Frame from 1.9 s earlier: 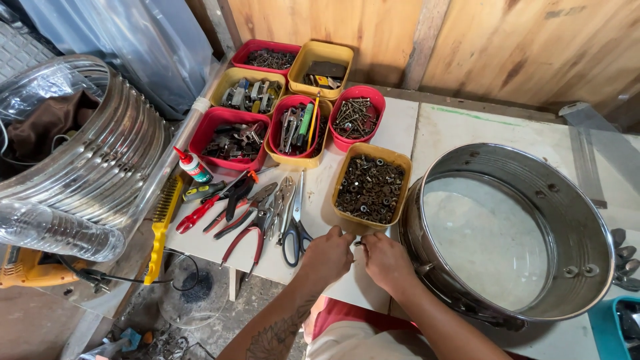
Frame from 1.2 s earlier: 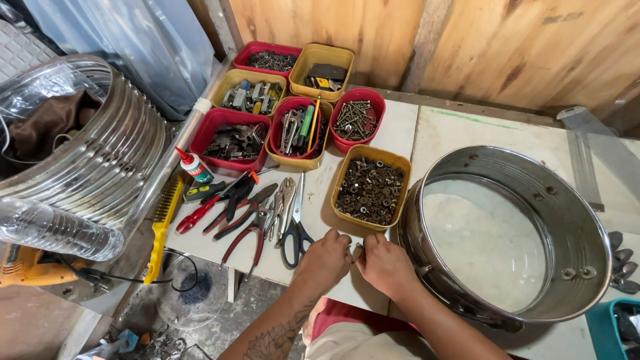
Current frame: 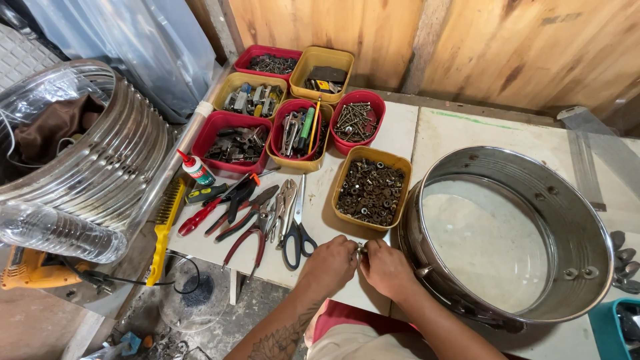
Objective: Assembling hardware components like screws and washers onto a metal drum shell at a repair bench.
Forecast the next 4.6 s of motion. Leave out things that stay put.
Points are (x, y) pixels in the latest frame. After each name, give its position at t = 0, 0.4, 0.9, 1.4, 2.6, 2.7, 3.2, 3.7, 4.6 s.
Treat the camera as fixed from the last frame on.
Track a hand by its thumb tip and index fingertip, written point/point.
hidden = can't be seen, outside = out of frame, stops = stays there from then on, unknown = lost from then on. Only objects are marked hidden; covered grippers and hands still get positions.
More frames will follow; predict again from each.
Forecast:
left hand: (355, 256)/(352, 258) (357, 257)/(353, 264) (358, 260)/(350, 266) (354, 269)/(351, 265) (354, 263)/(355, 255) (355, 263)/(355, 256) (348, 248)/(347, 242) (355, 251)/(358, 244) (358, 255)/(362, 250)

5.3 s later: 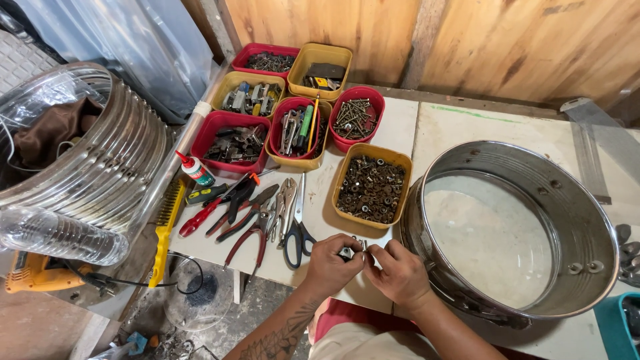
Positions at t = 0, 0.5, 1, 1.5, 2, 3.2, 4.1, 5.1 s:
chrome drum lug: (346, 254) (346, 257) (331, 255) (340, 258) hidden (329, 233) (397, 216) (504, 222)
small metal screw: (365, 251) (365, 252) (367, 252) (368, 253) (369, 253) (358, 262) hidden (509, 243)
left hand: (359, 254)/(362, 249) (358, 256)/(362, 251) (342, 256)/(345, 251) (346, 257)/(344, 257) (368, 263)/(361, 257) (336, 236)/(334, 222) (393, 217)/(396, 194) (509, 228)/(507, 208)
right hand: (366, 255)/(370, 248) (366, 254)/(370, 249) (360, 255)/(366, 243) (368, 263)/(369, 255) (382, 248)/(371, 242) (361, 259)/(366, 260) (419, 226)/(422, 215) (513, 250)/(516, 240)

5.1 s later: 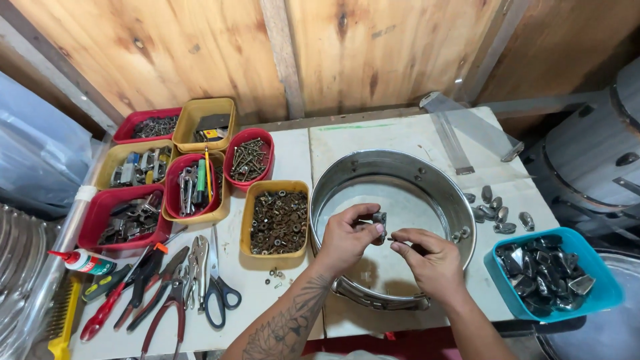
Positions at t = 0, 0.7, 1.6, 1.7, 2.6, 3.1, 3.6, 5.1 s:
left hand: (382, 227)/(380, 209) (384, 231)/(382, 211) (387, 237)/(385, 217) (387, 239)/(386, 220) (386, 234)/(383, 218) stops
right hand: (393, 245)/(394, 235) (391, 247)/(392, 237) (394, 244)/(394, 252) (394, 243)/(401, 260) (394, 243)/(392, 253) (390, 245)/(387, 252) (389, 249)/(387, 246) (392, 247)/(391, 247)

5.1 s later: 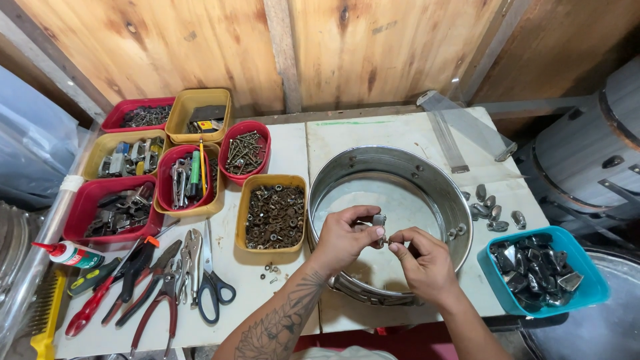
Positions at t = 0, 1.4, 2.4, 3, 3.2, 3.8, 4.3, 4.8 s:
small metal screw: (386, 241) (385, 241) (385, 240) (375, 250) (376, 253) (387, 246) (392, 236) (391, 235)
left hand: (383, 231)/(381, 211) (382, 229)/(379, 213) (381, 230)/(375, 211) (383, 235)/(386, 223) (385, 236)/(386, 227) (375, 238)/(374, 222) (377, 243)/(374, 230) (376, 242)/(376, 228)
right hand: (392, 243)/(391, 244) (390, 245)/(390, 243) (390, 242)/(387, 243) (378, 257)/(377, 249) (380, 259)/(378, 253) (391, 247)/(388, 245) (397, 242)/(394, 237) (395, 241)/(393, 237)

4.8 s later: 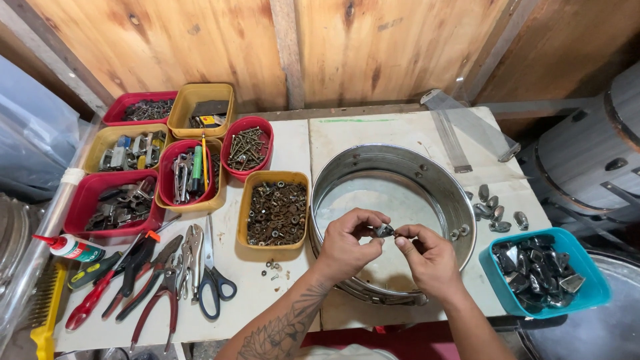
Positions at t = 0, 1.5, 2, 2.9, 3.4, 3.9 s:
chrome drum lug: (384, 231) (388, 233) (380, 227) (395, 236) (399, 242) (402, 235)
small metal screw: (395, 233) (400, 233) (380, 248) (405, 231) stops
left hand: (380, 240)/(381, 226) (386, 243)/(385, 232) (377, 231)/(384, 217) (389, 244)/(389, 236) (396, 249)/(400, 241) (396, 237)/(404, 229)
right hand: (399, 239)/(397, 235) (405, 236)/(402, 231) (385, 254)/(379, 245) (411, 235)/(408, 226) stops

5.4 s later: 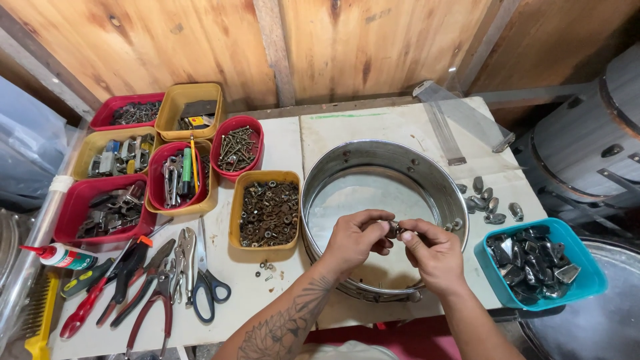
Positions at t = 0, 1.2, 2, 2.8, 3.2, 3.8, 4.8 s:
chrome drum lug: (391, 230) (389, 227) (388, 234) (378, 224) (379, 245) (379, 250) (325, 251)
small metal screw: (399, 231) (397, 229) (399, 232) (387, 238) hidden hidden hidden
left hand: (388, 224)/(393, 219) (389, 230)/(382, 234) (388, 241)/(386, 241) (382, 225)/(381, 221) (387, 223)/(385, 239) (397, 232)/(383, 246) (328, 255)/(326, 244)
right hand: (405, 235)/(402, 226) (403, 233)/(399, 226) (403, 237)/(400, 234) (394, 236)/(395, 246) (387, 255)/(389, 258) (395, 259)/(391, 260) (341, 274)/(339, 263)

